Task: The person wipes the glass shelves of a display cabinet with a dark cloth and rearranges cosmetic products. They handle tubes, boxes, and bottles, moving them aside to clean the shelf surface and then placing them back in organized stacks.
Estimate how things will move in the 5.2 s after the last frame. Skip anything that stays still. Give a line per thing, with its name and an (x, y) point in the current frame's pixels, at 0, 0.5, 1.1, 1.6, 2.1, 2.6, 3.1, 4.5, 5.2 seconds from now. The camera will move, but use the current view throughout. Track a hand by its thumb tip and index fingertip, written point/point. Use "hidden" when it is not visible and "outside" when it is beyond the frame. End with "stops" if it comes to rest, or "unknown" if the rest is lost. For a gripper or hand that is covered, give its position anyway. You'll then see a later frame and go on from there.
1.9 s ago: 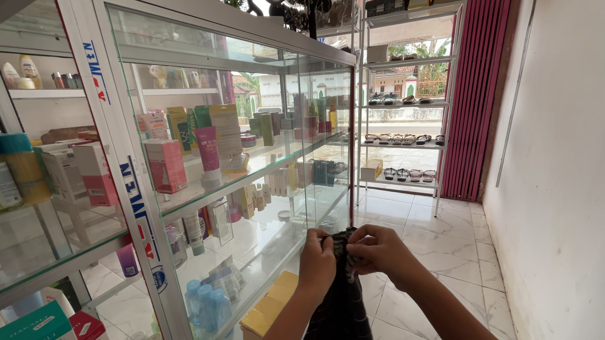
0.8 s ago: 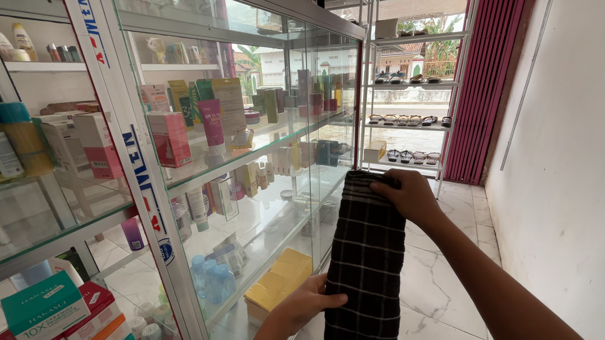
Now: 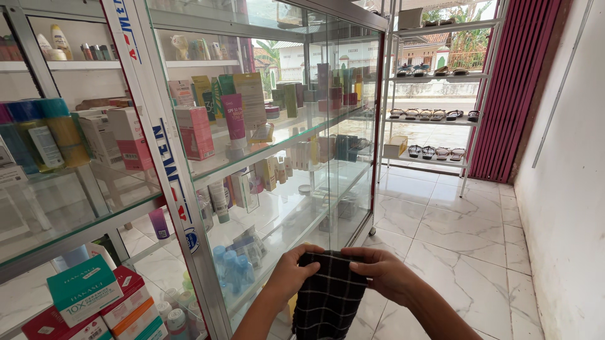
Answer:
dark plaid cloth: (329, 293) (338, 298) (331, 295) (342, 286) (353, 280) (344, 277) (323, 280) (53, 177) (7, 191)
left hand: (319, 266)/(323, 253) (321, 280)/(316, 267) (333, 301)/(329, 264) (333, 303)/(336, 282) (345, 310)/(354, 285) (324, 312)/(339, 283) (296, 270)/(312, 267) outside outside
right hand: (349, 263)/(340, 253) (354, 275)/(354, 267) (342, 264)/(342, 259) (353, 244)/(347, 238) (362, 233)/(358, 221) (363, 233)/(357, 229) (337, 320)/(317, 254) (57, 185)/(71, 184) (15, 196)/(14, 190)

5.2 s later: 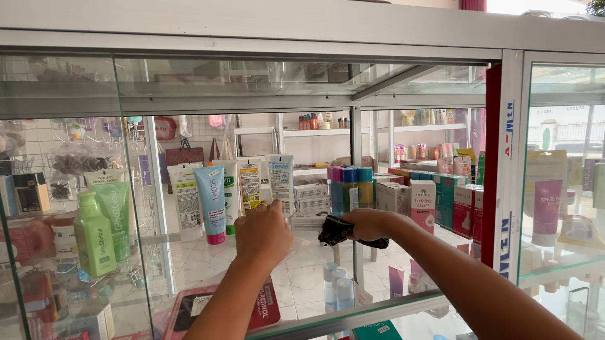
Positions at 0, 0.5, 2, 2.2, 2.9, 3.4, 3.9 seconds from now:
dark plaid cloth: (342, 232) (335, 232) (438, 286) (486, 314) (366, 235) (335, 238) (389, 252)
left hand: (283, 221)/(279, 209) (281, 226)/(278, 213) (312, 236)/(304, 235) (307, 231)/(299, 231) (292, 212)/(283, 205) (303, 252)/(279, 224) (314, 261)/(285, 233)
right hand: (347, 238)/(344, 232) (339, 235)/(332, 230) (465, 267)/(427, 281) (491, 269)/(476, 287) (384, 239)/(361, 229) (349, 237)/(337, 236) (404, 250)/(388, 254)

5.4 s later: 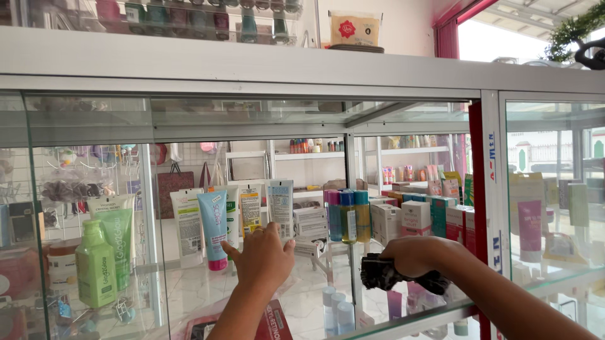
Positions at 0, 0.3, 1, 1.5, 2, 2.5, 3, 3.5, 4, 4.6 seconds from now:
dark plaid cloth: (389, 274) (359, 248) (342, 242) stops
white soap box: (309, 247) (309, 247) (309, 247) (302, 234) (296, 209) (299, 187) (298, 190) hidden hidden hidden
left hand: (291, 243)/(274, 227) (302, 240)/(286, 228) (264, 227)/(256, 218) (258, 225)/(249, 218) (257, 227)/(247, 220) (259, 227)/(249, 219) (259, 226)/(249, 219) (261, 228)/(252, 219) (265, 231)/(253, 223) (265, 233)/(254, 225)
right hand: (407, 267)/(388, 272) (370, 247)/(357, 249) (302, 235)/(311, 224) (305, 245)/(306, 231) (310, 236)/(303, 212) (300, 212)/(293, 195) (303, 207)/(291, 193) (311, 231)/(289, 199) (306, 239)/(296, 212) (305, 239)/(297, 219)

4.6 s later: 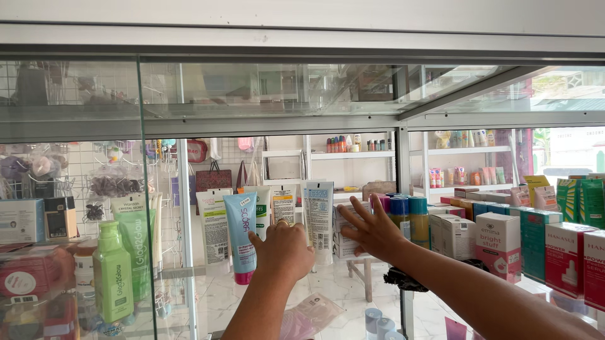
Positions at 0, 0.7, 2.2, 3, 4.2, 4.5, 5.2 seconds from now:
stack of white soap boxes: (348, 236) (348, 236) (354, 230) (362, 233) (358, 227) (372, 217) outside
left hand: (309, 250)/(296, 239) (313, 256)/(297, 244) (316, 261)/(299, 247) (311, 263)/(295, 248) (313, 258)/(299, 237) (336, 231)/(325, 207) (392, 314)/(371, 265)
right hand: (355, 256)/(345, 232) (357, 257)/(332, 247) (349, 249)/(343, 230) (348, 258)/(345, 203) (353, 259)/(356, 201) (362, 249)/(380, 180) outside/(511, 237)

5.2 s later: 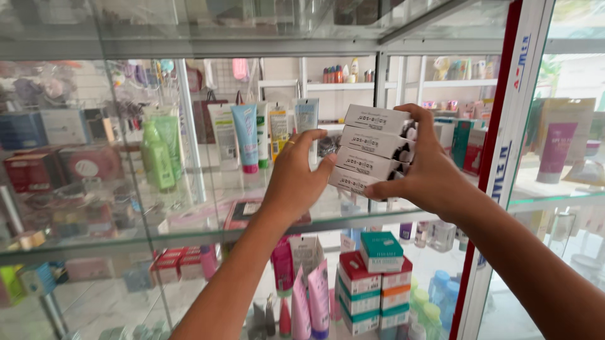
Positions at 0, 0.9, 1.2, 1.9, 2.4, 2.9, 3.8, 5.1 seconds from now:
stack of white soap boxes: (372, 151) (334, 338) outside (325, 335) hidden hidden hidden hidden
left hand: (332, 156)/(325, 133) outside/(306, 316) outside/(289, 331) outside/(290, 323) (360, 286)/(350, 254) (343, 124)/(326, 118) (340, 99)/(331, 105) (334, 113)/(318, 114)
right hand: (371, 194)/(400, 110) outside/(343, 308) outside/(327, 326) outside/(337, 307) (368, 260)/(352, 243) (366, 108)/(366, 115) (354, 123)/(369, 102) (351, 122)/(364, 119)

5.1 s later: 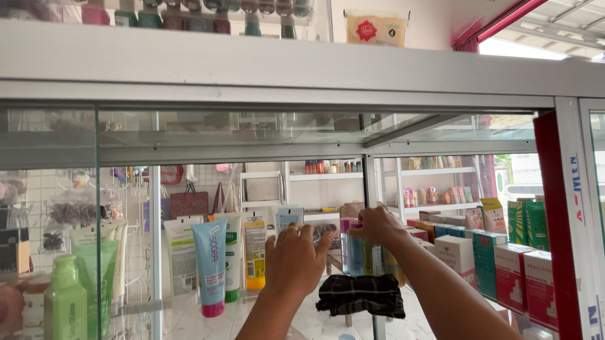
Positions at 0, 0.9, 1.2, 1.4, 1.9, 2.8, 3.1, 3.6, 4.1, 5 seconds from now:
bunch of blue, yellow and orange bottles: (372, 248) (370, 232) (375, 246) (380, 255) (402, 263) (415, 275) (429, 288) outside outside outside
yellow bottle with blue cap: hidden hidden hidden hidden (359, 252) (343, 240) (341, 255) outside outside outside
left hand: (331, 233)/(309, 231) (359, 265)/(318, 233) (369, 285)/(330, 245) (347, 292)/(334, 252) (343, 257)/(339, 238) (352, 222)/(337, 218) (340, 223)/(335, 228) (339, 320)/(360, 318) outside outside
right hand: (348, 232)/(363, 226) (354, 198)/(369, 193) (355, 209)/(371, 202) (359, 218)/(374, 211) (373, 223)/(394, 229) (388, 229)/(406, 237) (409, 232)/(421, 243) (476, 271)/(467, 283) outside outside

